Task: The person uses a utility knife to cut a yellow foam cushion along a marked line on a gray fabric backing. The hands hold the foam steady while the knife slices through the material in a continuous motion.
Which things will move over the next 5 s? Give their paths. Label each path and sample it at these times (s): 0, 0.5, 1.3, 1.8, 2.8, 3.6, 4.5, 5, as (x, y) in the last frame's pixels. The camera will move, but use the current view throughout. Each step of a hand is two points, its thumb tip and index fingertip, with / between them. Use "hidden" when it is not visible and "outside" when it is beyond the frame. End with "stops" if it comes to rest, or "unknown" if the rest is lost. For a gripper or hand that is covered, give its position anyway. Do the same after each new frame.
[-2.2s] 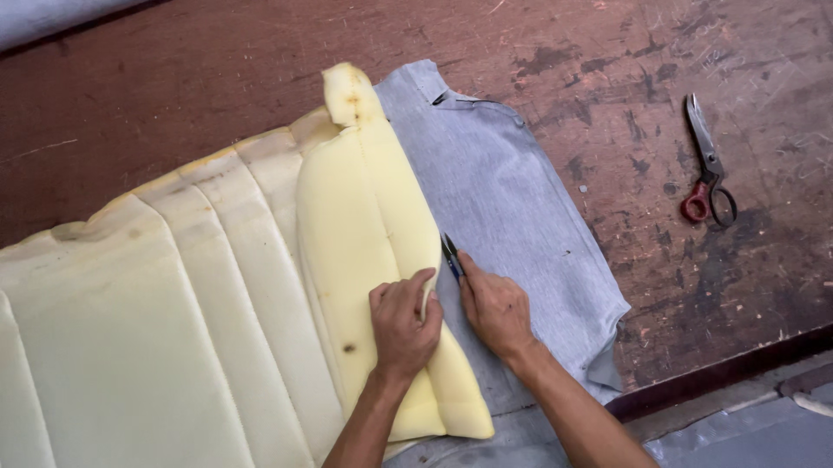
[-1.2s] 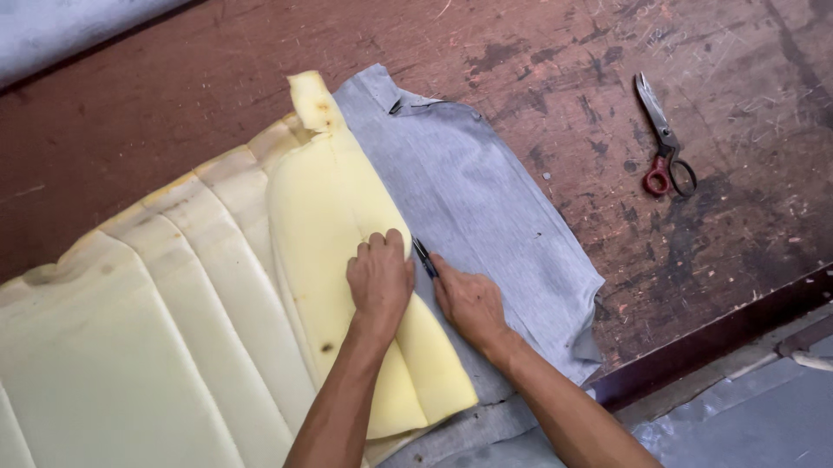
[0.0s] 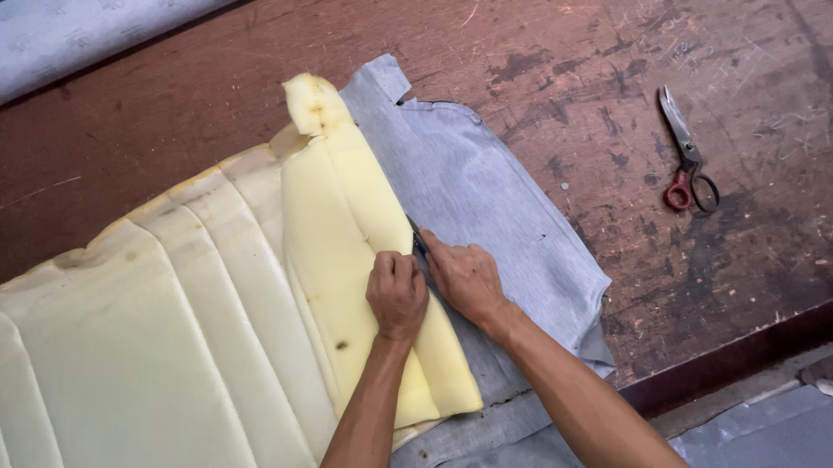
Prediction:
blue thread snips: (418, 235) (411, 222) (395, 170) (406, 179) (379, 167) (370, 141) (363, 139) (382, 143)
yellow foam cushion: (232, 299) (229, 306) (216, 300) (211, 289) (201, 294) (199, 293) (202, 294) (209, 279)
left hand: (413, 264)/(411, 264) (414, 278)/(412, 279) (411, 288)/(407, 260) (370, 230)/(376, 194) (372, 231)/(373, 225) (362, 241)/(362, 234) (369, 236)/(362, 236) (394, 213)/(381, 208)
right hand: (430, 258)/(425, 229) (419, 241)/(416, 212) (400, 188)/(401, 164) (414, 195)/(413, 169) (388, 186)/(388, 158) (378, 159)/(374, 130) (371, 156)/(367, 129) (378, 163)/(390, 124)

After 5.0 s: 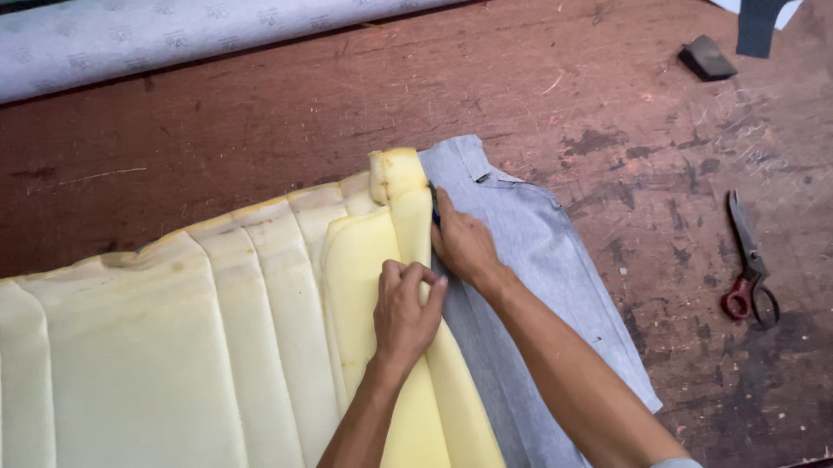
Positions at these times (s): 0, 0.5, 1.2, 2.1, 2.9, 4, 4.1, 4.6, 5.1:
yellow foam cushion: (254, 331) (255, 332) (254, 322) (257, 325) (254, 316) (263, 315) (265, 314) (268, 308) (269, 306)
left hand: (442, 282)/(429, 275) (425, 234)/(419, 213) (397, 242)/(394, 224) (393, 243)/(388, 222) (422, 194)/(416, 183) (418, 188)/(413, 180) stops
right hand: (429, 225)/(444, 187) (443, 225)/(452, 193) (444, 225)/(453, 199) (441, 221)/(452, 192) (441, 230)/(450, 207) (431, 206)/(435, 183) (432, 207)/(436, 184) stops

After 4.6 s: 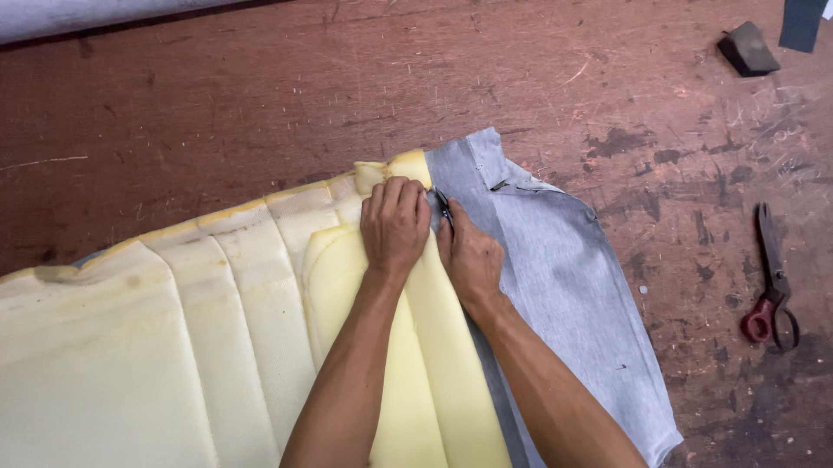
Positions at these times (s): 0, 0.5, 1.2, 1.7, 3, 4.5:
blue thread snips: (444, 208) (441, 207) (439, 202) (441, 199) (436, 187) (446, 198)
yellow foam cushion: (254, 331) (255, 330) (262, 326) (272, 327) (267, 325) (267, 335)
left hand: (424, 195)/(420, 190) (424, 198)/(420, 192) (426, 202)/(421, 195) (422, 197)/(416, 192) (420, 197)/(414, 193) (406, 195)/(401, 193)
right hand: (442, 222)/(452, 199) (441, 223)/(449, 198) (439, 217)/(446, 191) (441, 219)/(450, 195) (434, 204)/(446, 177) (444, 212)/(455, 189)

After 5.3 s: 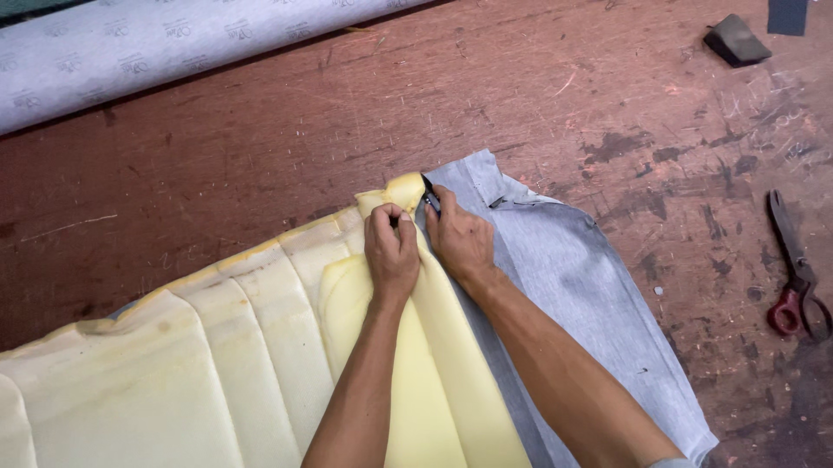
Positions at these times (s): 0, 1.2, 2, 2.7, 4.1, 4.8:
blue thread snips: (431, 195) (521, 352) (605, 301) outside (571, 348) (585, 301)
yellow foam cushion: (273, 358) (296, 349) (293, 402) outside (309, 405) (282, 378)
gray fabric backing: (573, 312) (573, 312) (600, 273) (581, 301) stops
left hand: (405, 215)/(400, 213) (501, 358)/(497, 315) outside outside outside/(521, 439) (528, 340)/(525, 296)
right hand: (427, 209)/(439, 188) (518, 363)/(529, 349) (588, 313)/(595, 317) outside/(518, 464) (559, 357)/(559, 351) (564, 314)/(572, 310)

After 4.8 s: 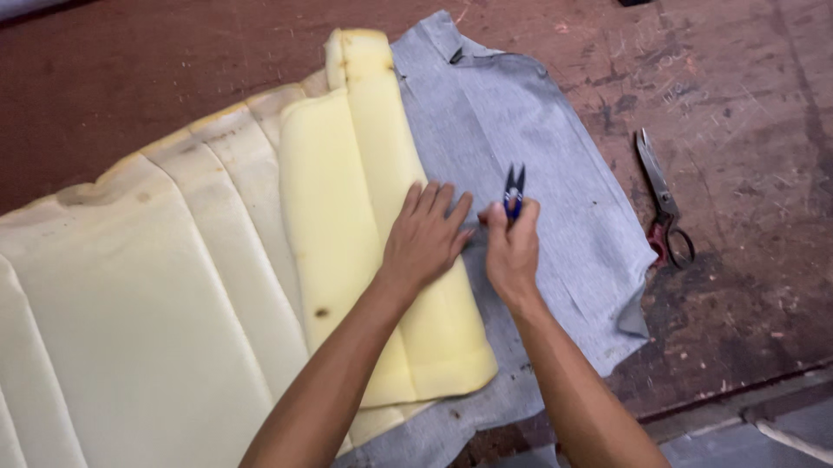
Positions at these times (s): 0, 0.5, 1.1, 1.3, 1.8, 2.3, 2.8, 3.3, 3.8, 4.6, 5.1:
blue thread snips: (514, 195) (440, 180) (463, 176) (464, 171) (456, 172) (460, 166) (455, 167) (457, 163) (456, 185) (494, 277) (520, 375)
yellow foam cushion: (234, 266) (227, 267) (235, 256) (232, 256) (237, 267) (237, 261) (244, 264) (237, 269) (237, 277) (242, 276) (248, 284)
left hand: (468, 236)/(464, 197) (428, 252)/(415, 212) (447, 118)/(434, 78) (421, 163)/(401, 121) (382, 182)/(360, 143) (437, 251)/(433, 214) (447, 298)/(462, 273) (462, 342)/(462, 300) (489, 387)/(492, 332) (465, 375)/(486, 343) (483, 370)/(482, 346)
right hand: (497, 207)/(504, 207) (434, 187)/(443, 171) (450, 183)/(456, 177) (451, 175)/(457, 167) (446, 177)/(450, 173) (450, 170)/(456, 165) (445, 173)/(449, 170) (448, 169)/(452, 166) (451, 201)/(456, 196) (485, 292)/(491, 284) (517, 388)/(530, 358)

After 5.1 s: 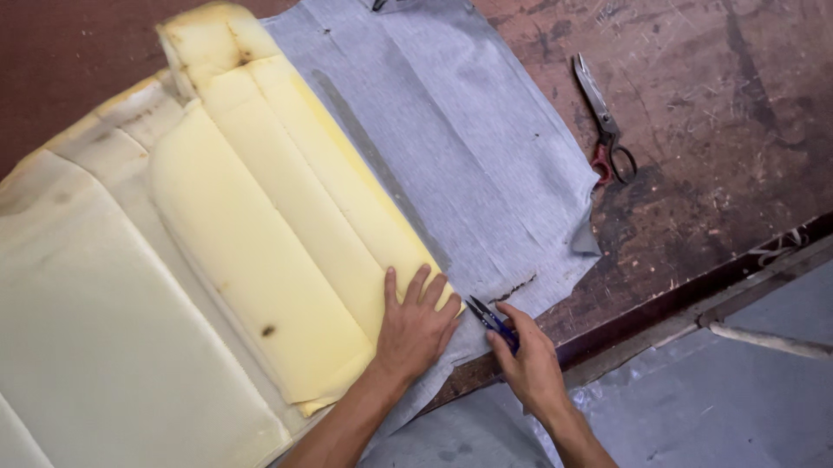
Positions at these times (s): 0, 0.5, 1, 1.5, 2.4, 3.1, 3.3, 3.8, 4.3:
blue thread snips: (493, 322) (475, 328) (468, 317) (466, 314) (471, 321) (464, 306) (475, 311) (457, 295) (459, 298)
yellow foam cushion: (202, 260) (210, 260) (216, 269) (210, 267) (218, 267) stops
left hand: (457, 321)/(454, 299) (447, 325)/(451, 307) (446, 324)/(450, 310) (443, 321)/(448, 308) (445, 321)/(446, 308) (445, 321)/(446, 309) (442, 320)/(442, 309) (445, 321)/(446, 311) (435, 326)/(436, 318)
right hand: (492, 335)/(502, 306) (477, 346)/(484, 314) (469, 331)/(473, 301) (467, 330)/(473, 305) (472, 334)/(479, 307) (468, 321)/(472, 298) (474, 323)/(484, 299) (458, 311)/(464, 285) (455, 310)/(465, 283)

